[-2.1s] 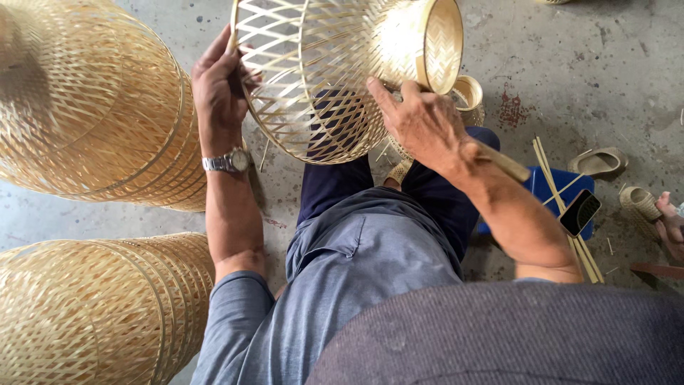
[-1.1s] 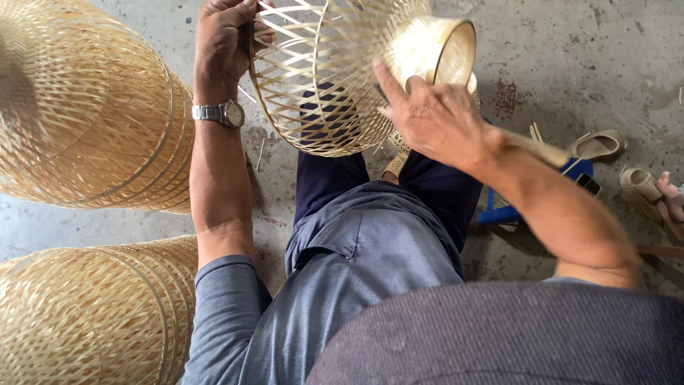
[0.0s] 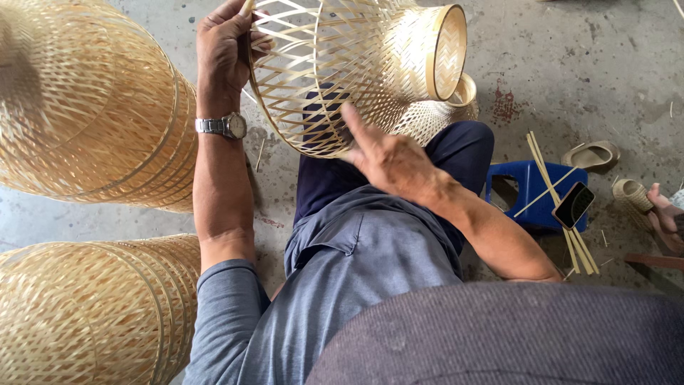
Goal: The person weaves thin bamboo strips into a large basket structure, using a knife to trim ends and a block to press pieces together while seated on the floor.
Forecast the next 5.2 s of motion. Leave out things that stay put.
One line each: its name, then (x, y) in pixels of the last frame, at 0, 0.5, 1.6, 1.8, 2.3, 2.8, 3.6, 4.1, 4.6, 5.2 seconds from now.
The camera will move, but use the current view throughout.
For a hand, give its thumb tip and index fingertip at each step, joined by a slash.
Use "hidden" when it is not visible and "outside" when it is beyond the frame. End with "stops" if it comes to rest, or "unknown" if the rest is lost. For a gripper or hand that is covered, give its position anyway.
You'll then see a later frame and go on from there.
open-weave bamboo basket with narrow neck: (356, 64) (355, 65) (353, 64) (353, 64) (356, 66) (354, 64) (374, 52) (399, 45) (406, 47) (415, 62)
knife with wooden handle: (427, 131) (415, 127) (419, 171) (442, 175) (410, 134) (400, 188) (472, 79) (514, 94) (507, 128) (504, 148)
left hand: (243, 7)/outside (242, 11)/outside (239, 21)/(241, 0) (238, 22)/(243, 2) (242, 23)/outside (239, 21)/(244, 2) (242, 25)/(247, 1) (270, 66)/(276, 45) (275, 73)/(277, 51) (284, 75)/(286, 69)
right hand: (347, 156)/(354, 101) (370, 119)/(383, 63) (392, 93)/(394, 60) (361, 149)/(348, 116) (370, 116)/(375, 68) (337, 186)/(318, 171) (443, 75)/(456, 76) (477, 81)/(495, 80) (473, 109)/(494, 108) (469, 132)/(491, 134)

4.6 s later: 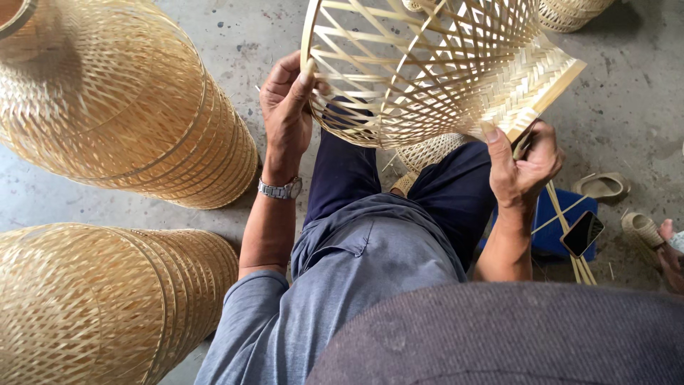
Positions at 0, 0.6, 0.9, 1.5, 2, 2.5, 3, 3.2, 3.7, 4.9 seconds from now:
open-weave bamboo basket with narrow neck: (433, 62) (439, 77) (427, 84) (423, 85) (429, 85) (431, 87) (409, 80) (408, 79) (413, 87) (419, 82)
knife with wooden handle: (522, 148) (518, 166) (524, 170) (480, 149) (482, 154) (467, 148) (510, 130) (524, 140) (502, 171) (500, 173)
left hand: (306, 74)/(309, 54) (313, 77)/(315, 72) (322, 74)/(325, 63) (331, 79)/(334, 64) (334, 83)/(339, 63) (337, 86)/(343, 67) (316, 70)/(319, 57) (307, 68)/(312, 54) (329, 95)/(327, 64) (300, 82)/(313, 61)
right hand: (490, 126)/(511, 128) (485, 147)/(506, 152) (493, 148)/(517, 141) (417, 134)/(423, 102) (415, 135)/(424, 110) (402, 133)/(409, 107) (487, 120)/(511, 116) (488, 128)/(514, 136) (488, 132)/(486, 133) (491, 131)/(491, 131)

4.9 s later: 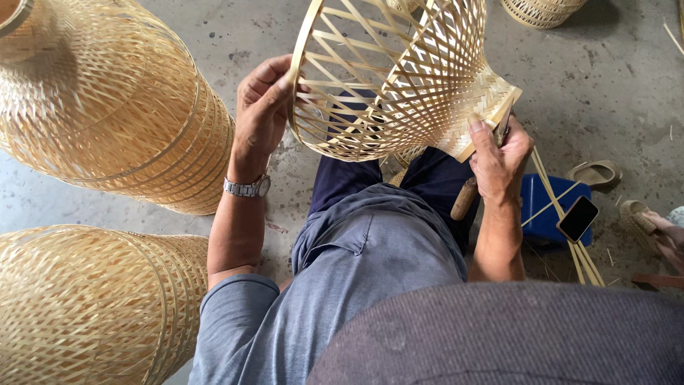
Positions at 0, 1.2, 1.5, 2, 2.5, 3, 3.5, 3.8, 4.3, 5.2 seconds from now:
open-weave bamboo basket with narrow neck: (401, 75) (396, 78) (396, 77) (454, 69) (454, 75) (444, 74) (443, 67) (444, 65) (436, 67) (431, 71)
knife with wooden handle: (484, 160) (481, 161) (483, 159) (546, 99) (540, 77) (529, 80) (521, 95) (526, 97) (544, 108) (520, 138)
left hand: (287, 78)/(299, 58) (307, 88)/(304, 64) (302, 85)/(296, 64) (337, 86)/(339, 68) (375, 99)/(369, 83) (360, 105)/(366, 92) (359, 108)/(360, 98) (359, 108)/(361, 98) (319, 81)/(327, 59) (317, 90)/(316, 58)
right hand: (473, 120)/(473, 121) (470, 124)/(469, 124) (473, 122)/(477, 134) (518, 88)/(530, 101) (508, 64)/(520, 72) (498, 73)/(518, 81) (488, 82)/(514, 94) (499, 84)/(517, 94) (515, 82)/(519, 98) (495, 116)/(504, 123)

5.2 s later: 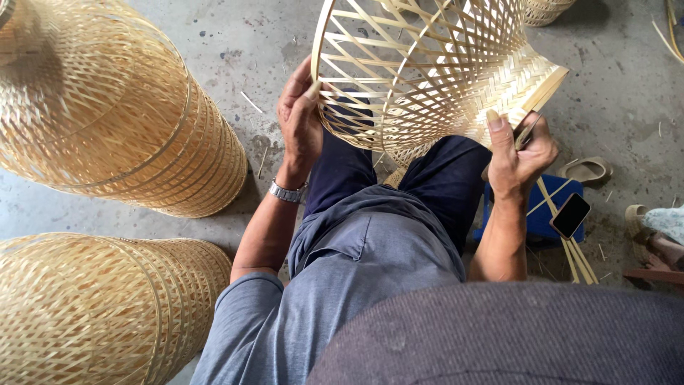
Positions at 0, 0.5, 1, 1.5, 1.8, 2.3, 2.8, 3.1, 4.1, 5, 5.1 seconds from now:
open-weave bamboo basket with narrow neck: (430, 70) (432, 78) (437, 85) (418, 82) (413, 84) (428, 69) (418, 66) (424, 67) (446, 38) (459, 59) (457, 57)
knife with wooden handle: (519, 137) (520, 147) (505, 172) (496, 155) (486, 161) (492, 162) (478, 163) (473, 168) (484, 149) (538, 104) (537, 105)
left hand: (314, 90)/(313, 57) (328, 91)/(320, 57) (322, 91)/(319, 57) (309, 82)/(316, 53) (311, 82)/(322, 60) (315, 81)/(320, 68) (308, 78)/(313, 64) (307, 83)/(316, 71) (332, 49)/(340, 40) (362, 40)/(370, 23) (366, 43)/(375, 26)
right hand: (495, 115)/(503, 122) (494, 119)/(502, 135) (477, 146)/(500, 157) (477, 129)/(486, 135) (474, 125)/(486, 140) (472, 140)/(482, 154) (457, 143)/(467, 144) (454, 142)/(466, 149) (444, 128)/(450, 128) (513, 87)/(520, 96) (512, 85)/(520, 101)

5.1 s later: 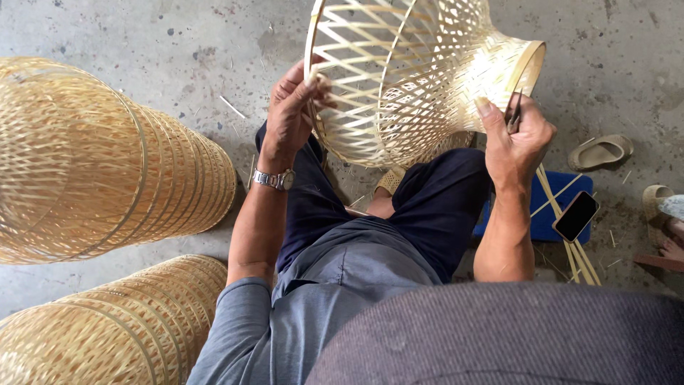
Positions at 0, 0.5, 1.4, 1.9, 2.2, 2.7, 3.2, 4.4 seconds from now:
open-weave bamboo basket with narrow neck: (417, 77) (417, 77) (397, 90) (392, 90) (383, 88) (398, 125) (411, 130) (414, 131)
knife with wooden handle: (513, 120) (513, 135) (494, 186) (459, 215) (456, 205) (452, 187) (451, 181) (517, 202)
left hand: (313, 78)/(322, 53) (328, 102)/(331, 83) (300, 117)/(297, 89) (306, 119)/(305, 99) (310, 123)/(309, 102) (326, 152)/(332, 136) (352, 173)/(353, 153) (363, 174)/(361, 158)
right hand: (483, 100)/(495, 114) (487, 104)/(496, 114) (483, 152)/(484, 153) (496, 196)/(461, 177) (465, 195)/(455, 161) (410, 171)/(412, 154) (419, 177)/(420, 162) (428, 170)/(444, 178)

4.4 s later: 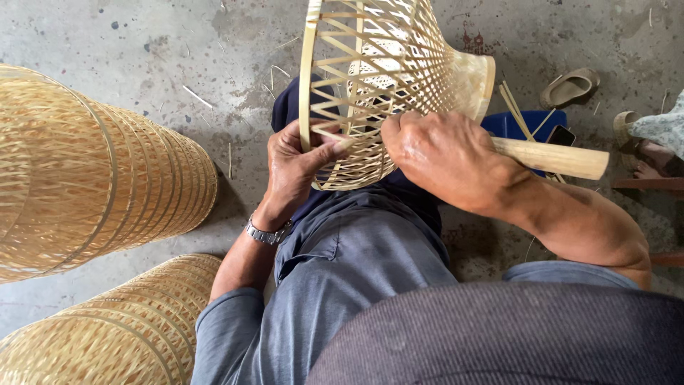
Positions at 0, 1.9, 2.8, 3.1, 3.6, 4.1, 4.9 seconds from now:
open-weave bamboo basket with narrow neck: (387, 91) (349, 85) (349, 55) (354, 59) (354, 54) (354, 50) (354, 47)
knife with wooden handle: (497, 150) (552, 33) (435, 115) (431, 121) (429, 123) (434, 110) (454, 103)
left hand: (341, 144)/(337, 128) (267, 119)/(275, 96) (293, 113)/(279, 100) (310, 110)/(303, 94) (303, 107)/(303, 86) (303, 102)/(300, 80) (252, 83)/(249, 60)
right hand: (406, 130)/(423, 137) outside/(480, 7) (408, 99)/(420, 102) (403, 105)/(419, 108) (403, 106)/(413, 102) (410, 95)/(420, 98) (423, 87)/(427, 89)

